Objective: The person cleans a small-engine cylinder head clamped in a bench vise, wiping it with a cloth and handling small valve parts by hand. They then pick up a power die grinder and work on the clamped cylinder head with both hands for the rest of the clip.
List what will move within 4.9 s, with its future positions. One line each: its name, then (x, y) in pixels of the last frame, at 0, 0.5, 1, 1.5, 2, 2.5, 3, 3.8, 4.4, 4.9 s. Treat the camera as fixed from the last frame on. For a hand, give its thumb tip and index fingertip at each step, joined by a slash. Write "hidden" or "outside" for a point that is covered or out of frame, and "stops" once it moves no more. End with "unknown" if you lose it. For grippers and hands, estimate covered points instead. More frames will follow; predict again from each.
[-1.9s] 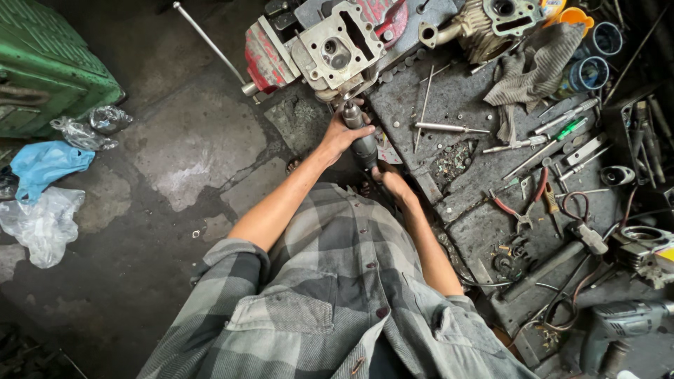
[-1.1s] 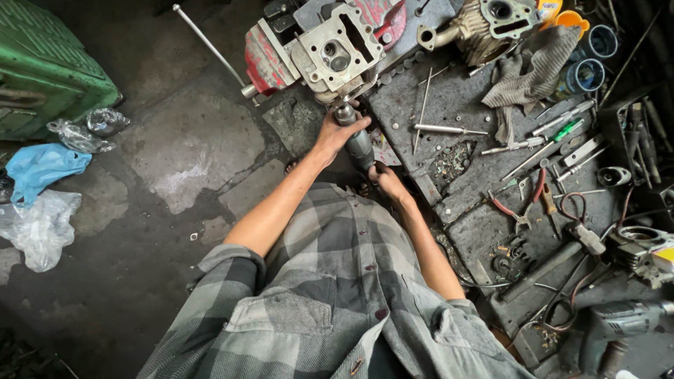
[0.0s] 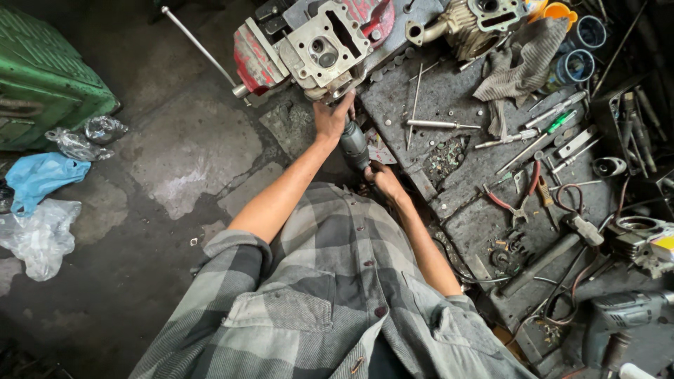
left hand: (364, 69)/(361, 77) (370, 89)/(368, 83) (367, 122)/(355, 96) (366, 124)/(348, 89) (364, 127)/(344, 87) (363, 128)/(339, 86) (362, 126)/(346, 93) (362, 123)/(338, 84) (364, 122)/(329, 82) (364, 124)/(329, 84)
right hand: (351, 158)/(350, 152) (355, 157)/(355, 150) (353, 156)/(353, 150) (351, 155)/(352, 148) (350, 159)/(350, 153) (349, 159)/(352, 152) (351, 157)/(361, 148) (356, 156)/(363, 145) (357, 157)/(357, 150) (359, 159)/(358, 150)

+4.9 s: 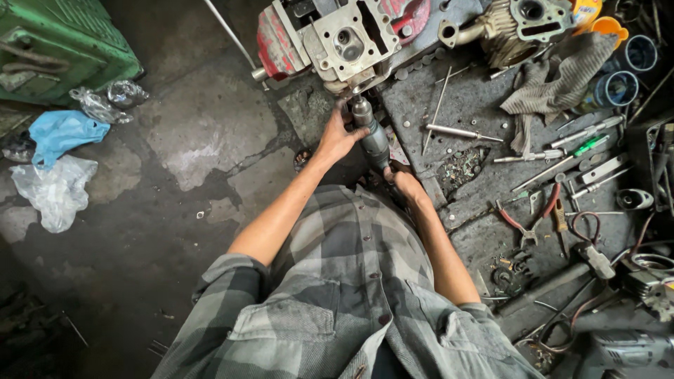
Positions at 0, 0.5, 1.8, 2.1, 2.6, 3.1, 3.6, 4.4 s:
right hand: (371, 158)/(372, 148) (368, 160)/(370, 149) (368, 158)/(371, 149) (369, 158)/(368, 151) (370, 158)/(371, 146) (369, 159)/(370, 151) (371, 160)/(369, 168) (369, 163)/(367, 153)

